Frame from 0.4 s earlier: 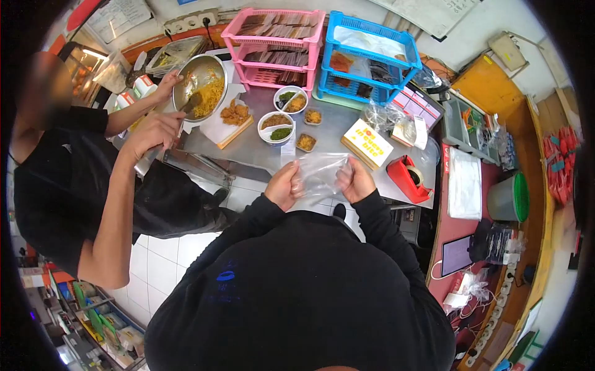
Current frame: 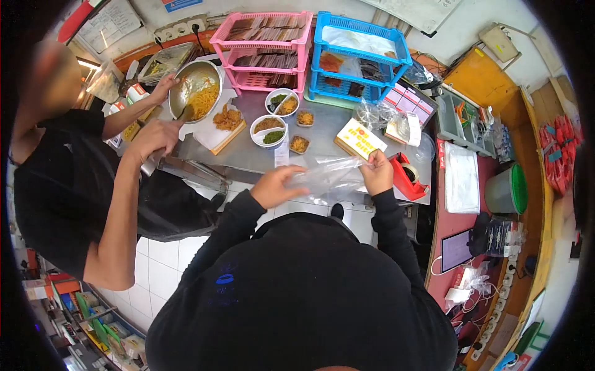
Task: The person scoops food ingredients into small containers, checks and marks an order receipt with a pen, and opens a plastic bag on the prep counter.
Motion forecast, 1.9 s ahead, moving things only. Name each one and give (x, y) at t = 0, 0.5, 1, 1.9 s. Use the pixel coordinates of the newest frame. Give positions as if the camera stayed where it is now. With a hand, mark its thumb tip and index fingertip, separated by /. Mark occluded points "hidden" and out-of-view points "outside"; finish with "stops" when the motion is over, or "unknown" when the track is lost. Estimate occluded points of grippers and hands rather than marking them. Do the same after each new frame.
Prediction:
clear plastic bag: (327, 178) (321, 194) (337, 197) (362, 149)
left hand: (303, 187)/(298, 177) (293, 173)/(287, 179) (336, 187)/(340, 173) (340, 152)/(345, 153)
right hand: (358, 163)/(368, 166) (350, 192)/(357, 193) (352, 164)/(358, 157) (371, 151)/(366, 141)

